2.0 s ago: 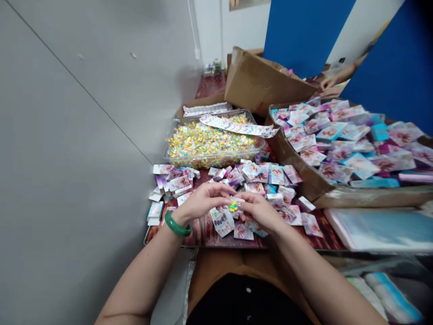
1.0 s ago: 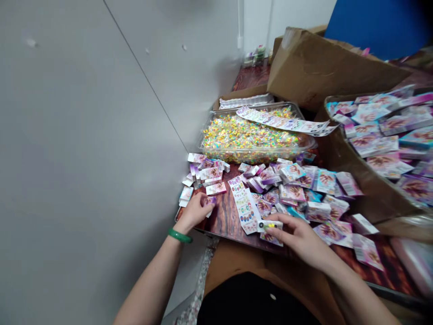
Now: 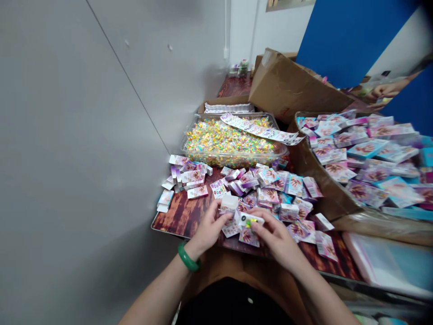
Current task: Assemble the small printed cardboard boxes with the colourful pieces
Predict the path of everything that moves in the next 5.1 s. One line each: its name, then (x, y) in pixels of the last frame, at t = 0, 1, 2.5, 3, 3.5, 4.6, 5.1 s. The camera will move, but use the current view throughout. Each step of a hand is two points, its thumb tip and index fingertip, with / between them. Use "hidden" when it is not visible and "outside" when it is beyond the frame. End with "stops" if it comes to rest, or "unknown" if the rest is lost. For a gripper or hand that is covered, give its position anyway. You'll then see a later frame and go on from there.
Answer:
small printed cardboard box: (228, 206) (231, 224) (236, 219) (239, 212) (240, 214) (234, 211) (238, 209)
left hand: (234, 215)/(232, 203) (240, 230)/(243, 224) (244, 227)/(248, 216) (241, 219)/(246, 209) (238, 216)/(242, 210) (233, 201)/(241, 206) (236, 204)/(243, 206)
right hand: (248, 222)/(245, 221) (249, 222)/(250, 216) (247, 212)/(245, 217) (243, 210)/(244, 201) (249, 212)/(243, 207) (246, 217)/(239, 209) (241, 221)/(232, 217)

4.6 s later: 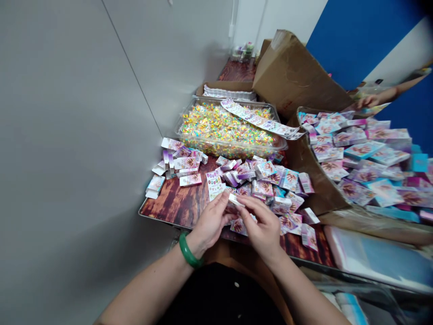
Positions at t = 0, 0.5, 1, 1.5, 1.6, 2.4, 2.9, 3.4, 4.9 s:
nail sticker strip: (216, 186) (216, 186) (218, 198) (219, 199) (220, 201) (222, 207) (236, 201) (226, 216) (242, 207)
left hand: (231, 192)/(237, 197) (233, 194)/(239, 197) (215, 196)/(205, 187) (218, 196)/(211, 185) (220, 196)/(213, 183) (233, 200)/(230, 203) (233, 202)/(231, 205) (218, 131)/(215, 131) (236, 205)/(231, 203)
right hand: (243, 208)/(236, 200) (237, 212)/(228, 207) (298, 172)/(293, 167) (232, 221)/(226, 205) (225, 222)/(221, 202) (230, 203)/(225, 190) (234, 206)/(228, 198) (227, 216)/(223, 219) (236, 208)/(236, 213)

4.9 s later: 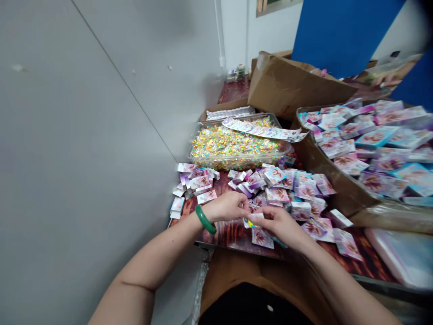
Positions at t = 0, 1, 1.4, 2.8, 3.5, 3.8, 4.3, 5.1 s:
small printed cardboard box: (201, 182) (244, 220) (248, 221) (251, 224) (253, 223) (249, 220) (251, 216) (249, 209)
nail sticker strip: (256, 217) (265, 211) (271, 214) hidden hidden hidden hidden hidden
colourful bead packet: (250, 223) (261, 215) (265, 218) hidden hidden hidden hidden hidden
left hand: (251, 216)/(245, 215) (248, 238)/(248, 231) (253, 235)/(250, 214) (244, 217)/(245, 217) (250, 219)/(252, 218) (247, 214)/(252, 214) (247, 211)/(252, 211) (249, 205)/(253, 205)
right hand: (250, 219)/(252, 224) (263, 209)/(262, 209) (268, 214)/(266, 214) (257, 222)/(257, 209) (255, 223)/(253, 221) (256, 222)/(252, 219) (258, 220)/(252, 219) (257, 219)/(250, 206)

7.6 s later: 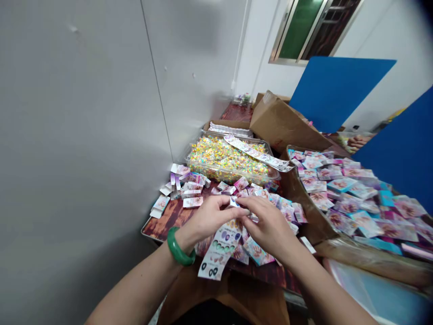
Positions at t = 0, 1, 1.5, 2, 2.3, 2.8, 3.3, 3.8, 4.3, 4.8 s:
small printed cardboard box: (193, 202) (193, 202) (193, 202) (193, 202) (193, 202) (193, 202) (193, 202) (198, 202) (196, 198) (227, 217)
nail sticker strip: (223, 242) (233, 203) (234, 229) (244, 225) (253, 208) (240, 228) (230, 236) (236, 238) (237, 238) (254, 214)
colourful bead packet: hidden hidden hidden hidden (243, 187) (234, 233) (235, 239) (236, 246) (236, 245) (250, 220)
left hand: (247, 212)/(245, 216) (236, 212)/(233, 213) (220, 159)/(220, 161) (231, 156)/(229, 155) (242, 189)/(237, 194) (228, 228)/(226, 232) (235, 230)/(231, 228) (197, 198)/(203, 193) (204, 207)/(210, 202) (227, 229)/(227, 210)
right hand: (242, 213)/(233, 203) (241, 211)/(234, 200) (236, 229)/(233, 236) (244, 225)/(240, 232) (252, 212)/(251, 215) (246, 234)/(234, 234) (235, 238)/(234, 239) (233, 239)/(236, 245) (236, 240)/(236, 242) (251, 216)/(253, 211)

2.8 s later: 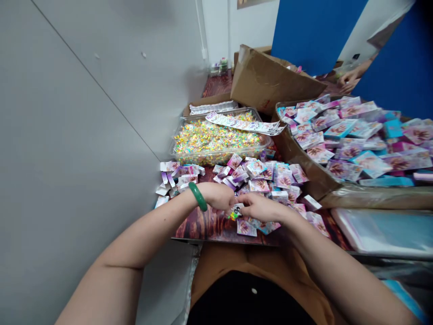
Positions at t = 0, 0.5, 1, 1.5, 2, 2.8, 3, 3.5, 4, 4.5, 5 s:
small printed cardboard box: (191, 195) (191, 195) (196, 193) (193, 190) (225, 200) (228, 208) (229, 207) (227, 206) (227, 205) (233, 205) (234, 205)
nail sticker strip: (238, 209) (231, 218) (235, 219) (236, 219) (247, 192) (238, 200) (236, 201) hidden hidden hidden hidden
colourful bead packet: (233, 215) (234, 221) (236, 227) (236, 226) (244, 198) (236, 206) (235, 208) hidden hidden hidden hidden
left hand: (226, 212)/(224, 217) (234, 212)/(229, 211) (192, 191)/(197, 184) (202, 197)/(206, 190) (225, 213)/(221, 194) (234, 217)/(229, 199) (224, 202)/(227, 201) (220, 201)/(221, 200) (218, 200)/(221, 197) (228, 205)/(231, 202) (230, 207)/(230, 203)
right hand: (244, 212)/(233, 216) (235, 218)/(235, 220) (232, 222)/(237, 226) (234, 222)/(237, 223) (244, 195)/(247, 189) (236, 203)/(238, 196) (237, 201)/(240, 202) (232, 207)/(225, 207) (227, 206)/(228, 196) (231, 203)/(236, 203) (234, 204)/(231, 202)

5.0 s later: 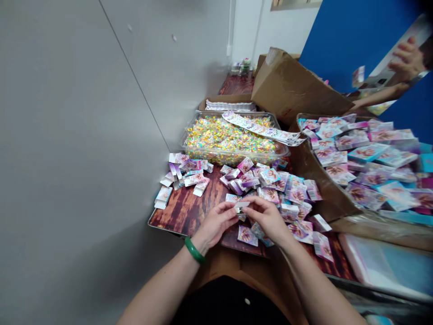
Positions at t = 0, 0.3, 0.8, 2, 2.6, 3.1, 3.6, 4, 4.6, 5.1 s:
nail sticker strip: hidden hidden hidden hidden (249, 122) (246, 190) (259, 215) (257, 205) (256, 197) (271, 196)
left hand: (237, 210)/(237, 206) (231, 204)/(235, 205) (231, 201)/(234, 202) (219, 192)/(221, 195) (224, 184)/(226, 189) (253, 167)/(253, 163) (261, 218)/(256, 198) (259, 208)/(260, 206) (255, 199)/(255, 195) (252, 156)/(248, 164)
right hand: (243, 208)/(239, 205) (240, 215)/(233, 212) (241, 218)/(231, 212) (272, 141)/(274, 140) (270, 133)/(278, 130) (266, 207)/(274, 183) (272, 193)/(272, 196) (261, 209)/(253, 201) (253, 201)/(256, 194) (268, 197)/(265, 202)

